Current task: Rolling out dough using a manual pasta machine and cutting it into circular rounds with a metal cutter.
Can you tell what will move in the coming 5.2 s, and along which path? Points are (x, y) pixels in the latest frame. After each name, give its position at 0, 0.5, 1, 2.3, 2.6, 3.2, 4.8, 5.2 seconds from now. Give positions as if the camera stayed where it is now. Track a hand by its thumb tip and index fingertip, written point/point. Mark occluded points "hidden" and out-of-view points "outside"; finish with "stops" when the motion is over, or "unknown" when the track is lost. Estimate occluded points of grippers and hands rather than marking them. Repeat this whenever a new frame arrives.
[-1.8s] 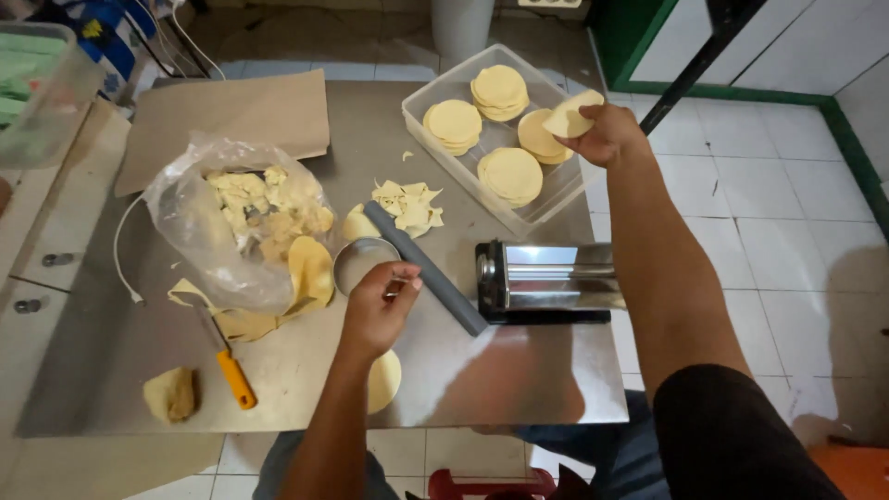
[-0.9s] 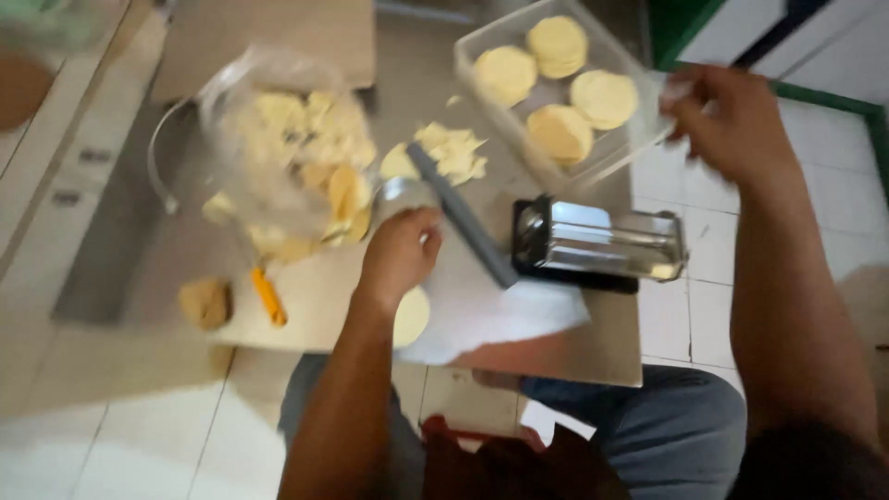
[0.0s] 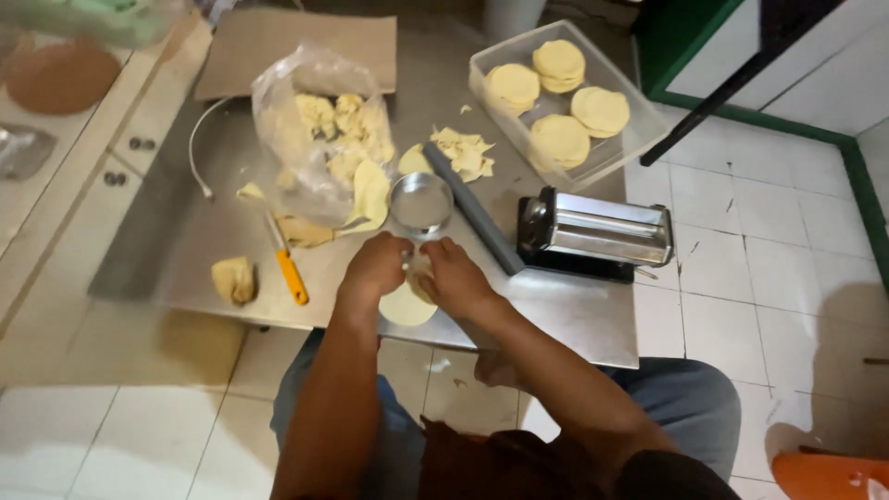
thin dough round: (413, 287) (607, 107) (607, 110) (605, 104) (601, 105) (601, 105) hidden hidden
thin dough round: (406, 308) (406, 308) (406, 308) (406, 308) (406, 308) (413, 298) (595, 105) (599, 106)
left hand: (404, 269)/(410, 250) (501, 273)/(509, 260) (511, 271)/(513, 259) (502, 268)/(510, 253) (451, 251)/(447, 256) (412, 265)/(415, 260) (483, 234)/(485, 217) (490, 238)/(493, 221)
right hand: (423, 276)/(426, 250) (640, 102)/(643, 106) (620, 115)/(637, 116) (630, 97)/(634, 98) (655, 45)/(649, 46) (430, 272)/(430, 268) (592, 120)/(620, 112) (629, 109)/(625, 116)

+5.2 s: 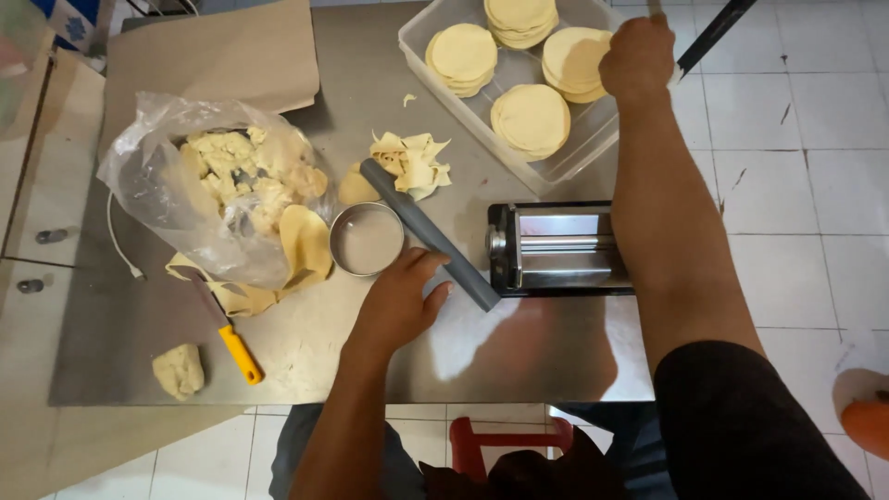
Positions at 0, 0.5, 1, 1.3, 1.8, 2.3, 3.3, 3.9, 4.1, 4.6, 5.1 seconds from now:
stack of dough rounds: (529, 121) (529, 121) (535, 126) (540, 131) (555, 144) (514, 144) stops
stack of dough rounds: (575, 65) (575, 65) (575, 65) (575, 65) (575, 65) (575, 65) (575, 65) (558, 69) (556, 72) (542, 73) (517, 61)
left hand: (446, 287)/(450, 260) (457, 299)/(461, 277) (442, 291)/(442, 270) (436, 292)/(434, 270) (427, 289)/(423, 270) (420, 288)/(428, 270) (423, 298)/(426, 271) stops
right hand: (623, 51)/(620, 60) (507, 116)/(484, 100) (528, 122)/(510, 101) (547, 138)/(526, 109) (567, 133)/(537, 137) outside (464, 63)/(474, 73) (576, 53)/(599, 62) (555, 53)/(582, 70) (533, 62)/(579, 59) (517, 49)/(531, 52)

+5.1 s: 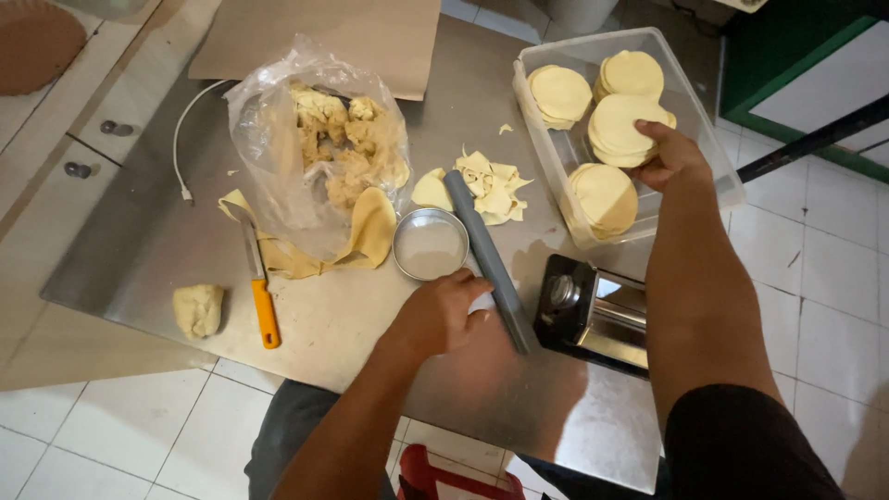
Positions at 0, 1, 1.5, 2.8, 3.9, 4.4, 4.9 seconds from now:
gray pipe rolling pin: (488, 261) (488, 261) (488, 261) (488, 261) (548, 459) outside outside
piece of yellow dough: (199, 310) (199, 310) (199, 310) (199, 310) (445, 369) (454, 383) (469, 377)
left hand: (485, 314)/(490, 290) (486, 304)/(491, 274) (461, 307)/(454, 315) (215, 409)/(190, 384) (447, 377)/(463, 350) (486, 306)/(456, 264) (496, 303)/(461, 256)
right hand: (635, 120)/(639, 127) (707, 51)/(765, 12) unknown

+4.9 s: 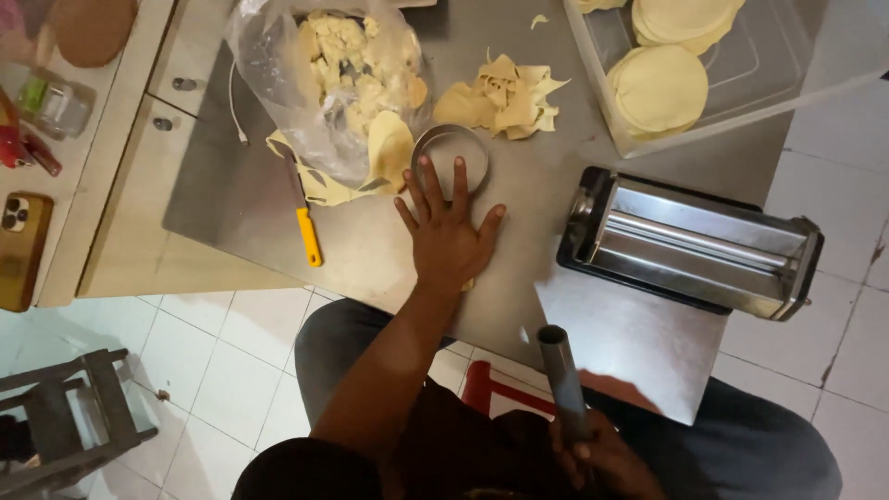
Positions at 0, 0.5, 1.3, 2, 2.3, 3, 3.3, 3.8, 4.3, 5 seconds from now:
gray pipe rolling pin: (571, 412) (572, 433) (569, 433) (596, 436) (625, 427) (608, 453) (608, 433) (590, 414) (576, 437) (457, 265)
piece of yellow dough: (468, 282) (467, 277) (466, 269) (458, 248) (454, 239) (479, 289) (465, 280) stops
left hand: (501, 211)/(458, 163) (500, 249)/(463, 201) (486, 290)/(455, 239) (455, 255)/(437, 216) (458, 239)/(446, 215) (501, 290)/(475, 243) (454, 269)/(418, 234) (461, 301)/(430, 256) (468, 283)/(435, 233) (411, 283)/(417, 250)
right hand: (573, 449)/(553, 451) (572, 479)/(551, 467) (570, 477)/(551, 467) (604, 457)/(570, 446) (645, 441)/(595, 429) (625, 472)/(577, 457) (619, 446)/(580, 436) (579, 424)/(569, 404) (560, 485)/(556, 435) (486, 291)/(503, 261)

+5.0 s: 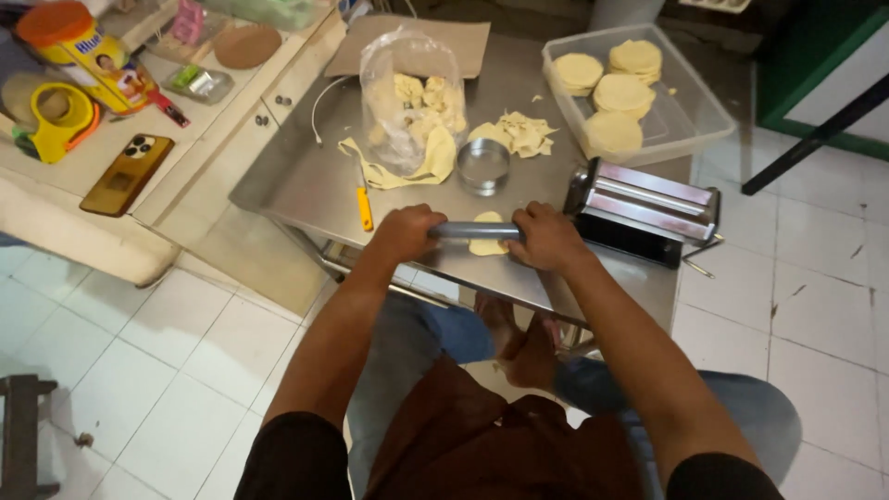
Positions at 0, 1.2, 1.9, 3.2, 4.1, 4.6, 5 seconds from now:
gray pipe rolling pin: (479, 231) (482, 258) (486, 228) (483, 220) (485, 233) (490, 266) (491, 248)
left hand: (441, 244)/(448, 220) (477, 262)/(463, 219) (477, 206)/(455, 201) (457, 195)/(435, 166) (463, 208)/(437, 173) (456, 281)/(443, 242) (441, 259)/(445, 239)
right hand: (505, 240)/(517, 222) (503, 250)/(518, 220) (513, 213)/(530, 206) (501, 195)/(519, 174) (504, 213)/(525, 183) (518, 292)/(532, 252) (534, 264)/(537, 241)

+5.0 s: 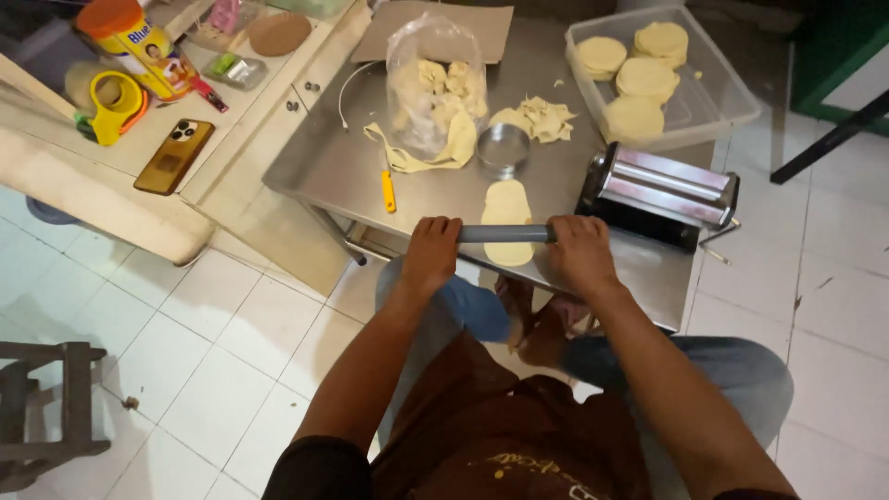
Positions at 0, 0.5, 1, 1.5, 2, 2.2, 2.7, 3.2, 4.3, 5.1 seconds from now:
gray pipe rolling pin: (506, 233) (502, 213) (499, 207) (500, 217) (505, 249) (509, 250) (565, 248) (631, 259) (603, 264) (481, 196)
piece of yellow dough: (507, 222) (507, 222) (507, 222) (507, 222) (507, 222) (507, 222) (507, 222) (515, 218) (504, 187) (503, 201)
left hand: (457, 244)/(460, 224) (476, 185)/(449, 183) (477, 189)/(454, 159) (474, 172)/(448, 143) (481, 257)/(465, 220) (477, 250)/(478, 231) (527, 251)/(542, 234) (526, 274)/(537, 242) (511, 116)/(507, 105) (444, 182)/(444, 169)
right hand: (547, 249)/(550, 226) (529, 190)/(547, 188) (519, 197)/(538, 168) (516, 176)/(537, 150) (522, 257)/(539, 224) (538, 271)/(552, 247) (582, 278)/(598, 267) (609, 300)/(616, 304) (597, 302)/(607, 294) (524, 192)/(520, 170)

